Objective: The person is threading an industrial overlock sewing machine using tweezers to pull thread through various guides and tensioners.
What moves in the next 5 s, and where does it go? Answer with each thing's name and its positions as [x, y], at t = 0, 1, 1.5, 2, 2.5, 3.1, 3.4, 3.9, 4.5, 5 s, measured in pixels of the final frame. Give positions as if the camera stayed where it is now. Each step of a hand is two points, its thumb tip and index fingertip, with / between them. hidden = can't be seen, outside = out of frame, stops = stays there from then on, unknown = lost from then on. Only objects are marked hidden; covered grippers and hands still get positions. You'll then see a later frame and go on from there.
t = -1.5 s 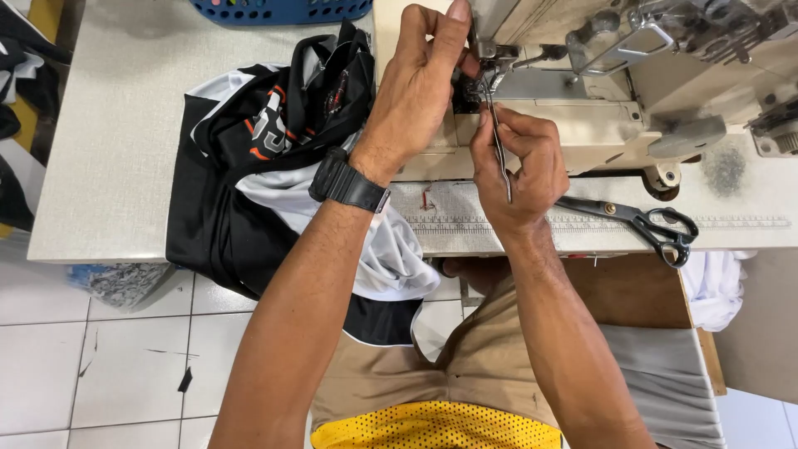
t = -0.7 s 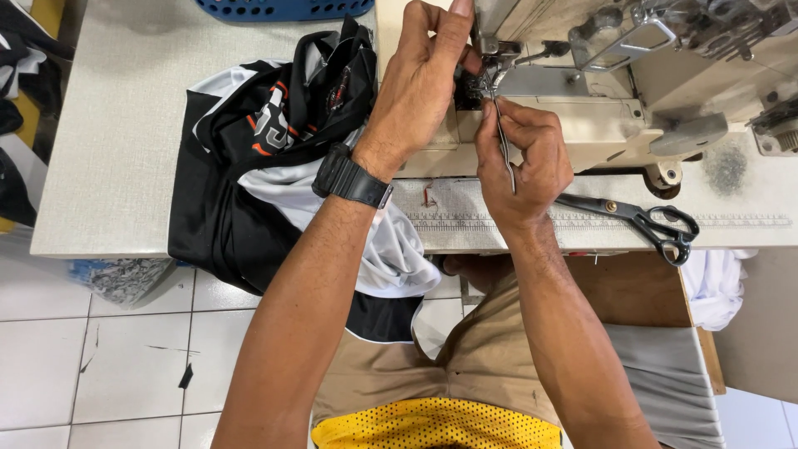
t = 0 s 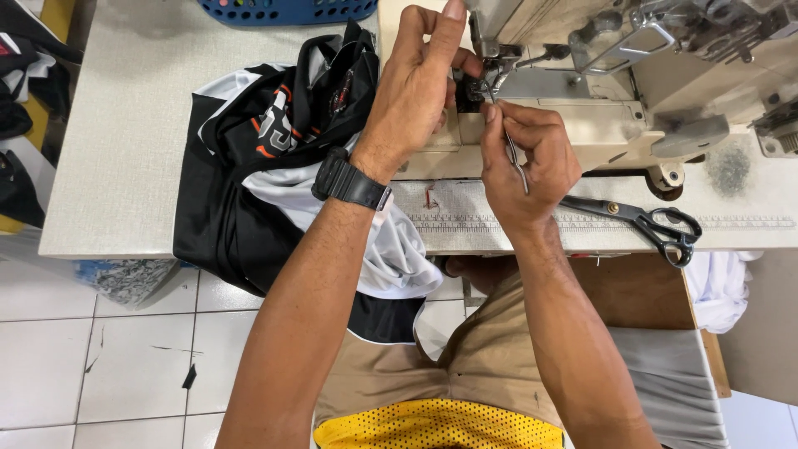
metal tweezers: [510, 142] [551, 129] [627, 177] [649, 148] [609, 170] [572, 143] [579, 140] [580, 145] [567, 147] [565, 147]
left hand: [454, 12]/[450, 45] [487, 85]/[480, 82] [482, 130]/[475, 133] [484, 129]/[484, 117] [484, 171]/[488, 176] [461, 127]/[454, 108] [448, 115]/[435, 100] [468, 129]/[468, 84] [463, 93]/[456, 92] [432, 87]/[437, 79]
right hand: [490, 109]/[507, 132] [526, 89]/[544, 114] [596, 149]/[626, 167] [632, 158]/[616, 137] [596, 169]/[579, 170] [537, 143]/[528, 155] [543, 141]/[534, 154] [541, 151]/[539, 165] [531, 153]/[526, 169] [527, 154]/[525, 166]

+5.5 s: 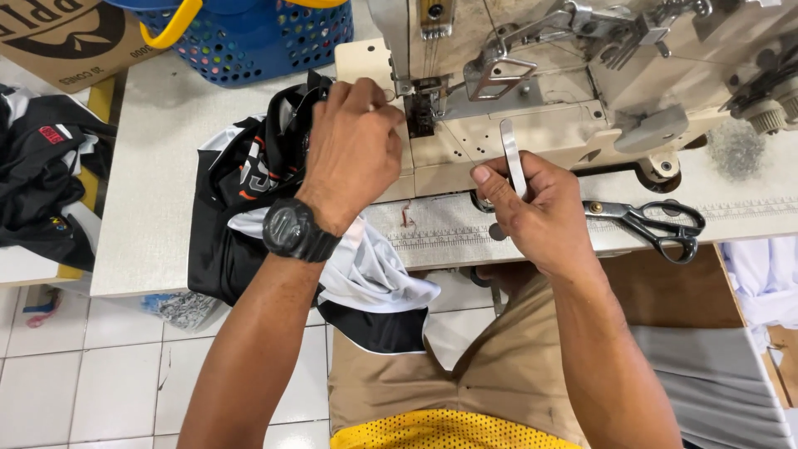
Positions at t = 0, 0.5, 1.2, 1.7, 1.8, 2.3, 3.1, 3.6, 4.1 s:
metal tweezers: [514, 162] [507, 164] [507, 164] [491, 174] [474, 188] [547, 140] [555, 164] [473, 208] hidden
left hand: [389, 138]/[397, 120] [412, 116]/[415, 106] [378, 109]/[377, 96] [398, 127]/[403, 113] [426, 154]/[430, 117] [401, 144]/[403, 141] [423, 175]/[423, 167] [433, 186]/[442, 181] [414, 179]/[423, 171]
right hand: [478, 172]/[480, 185] [473, 173]/[474, 182] [474, 174]/[474, 180] [458, 187]/[461, 191] [440, 198]/[443, 201] [539, 141]/[518, 135] [530, 160]/[509, 149] [438, 218]/[441, 215] [490, 231]/[481, 215]

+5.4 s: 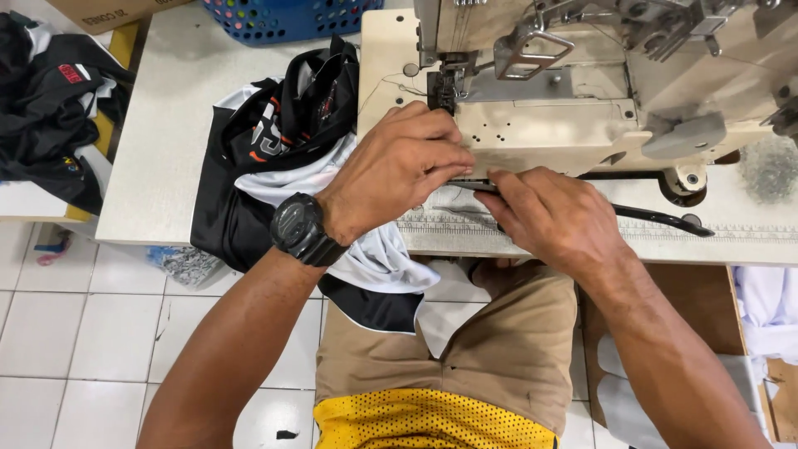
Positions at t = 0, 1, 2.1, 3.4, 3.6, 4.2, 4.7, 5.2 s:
metal tweezers: hidden [476, 227] [319, 158] [362, 114] [367, 126] [377, 138] stops
left hand: [472, 172]/[471, 163] [452, 161]/[450, 144] [326, 182]/[323, 156] [366, 128]/[365, 103] [379, 139]/[373, 116] [378, 137]/[384, 133] stops
right hand: [479, 196]/[498, 175] [448, 146]/[436, 140] [414, 139]/[414, 122] [436, 122]/[435, 116] [429, 126]/[430, 124] [422, 128]/[423, 130] stops

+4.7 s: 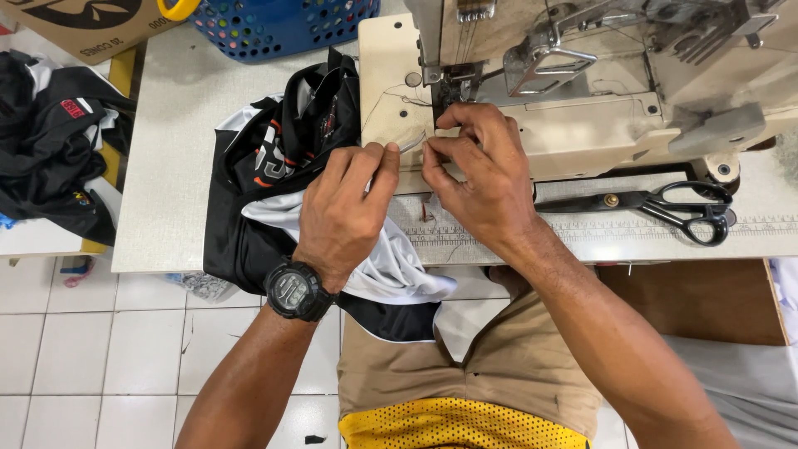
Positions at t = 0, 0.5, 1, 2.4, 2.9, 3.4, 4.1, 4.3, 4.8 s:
metal tweezers: [387, 160] [392, 159] [415, 129] [430, 117] stops
left hand: [388, 155]/[396, 148] [390, 155]/[396, 152] [411, 133]/[412, 131] [422, 120]/[423, 117] stops
right hand: [431, 141]/[432, 143] [432, 142]/[435, 145] [465, 221]/[490, 216] [455, 236]/[467, 229] stops

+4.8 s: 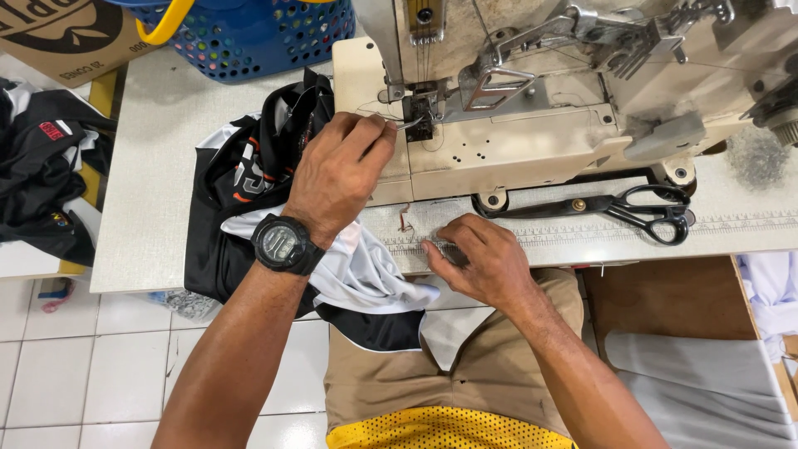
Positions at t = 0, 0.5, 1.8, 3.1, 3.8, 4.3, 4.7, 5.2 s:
metal tweezers: [397, 128] [395, 125] [386, 116] [392, 121] [365, 104] [330, 116] [271, 131] [333, 188]
left hand: [387, 133]/[396, 130] [386, 133]/[393, 130] [386, 119]/[381, 129] [394, 122]/[388, 130] [362, 107]/[361, 113] [320, 121]/[322, 121] [275, 140]/[269, 140] [360, 159]/[356, 146]

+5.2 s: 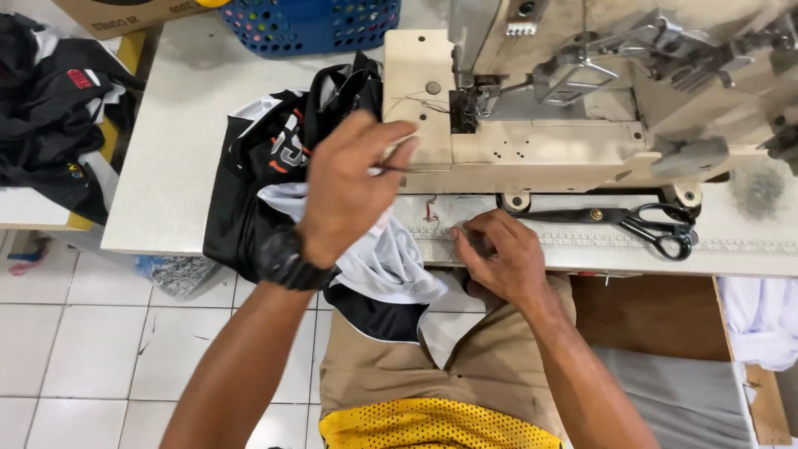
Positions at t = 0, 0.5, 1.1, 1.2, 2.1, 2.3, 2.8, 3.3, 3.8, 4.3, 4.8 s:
metal tweezers: [387, 167] [464, 141] [468, 137] [467, 135] [449, 124] [454, 120] [455, 116] [451, 121] [443, 127] [428, 112] hidden
left hand: [416, 143]/[416, 129] [473, 109]/[472, 113] [470, 121]/[469, 118] [468, 124]/[464, 118] [443, 134]/[446, 125] [445, 130]/[448, 121] [443, 126]/[450, 115] [443, 129]/[450, 124] [440, 135]/[438, 118] [440, 124]/[438, 117] [425, 146]/[396, 110]
right hand: [457, 227]/[467, 228] [460, 233]/[471, 230] [460, 234]/[470, 231] [460, 233]/[470, 230] [452, 228]/[460, 228] [452, 227]/[459, 228] [454, 228]/[463, 226] [454, 227]/[462, 226] [469, 221]/[475, 224] [486, 216]/[488, 224] [499, 221]/[506, 220]

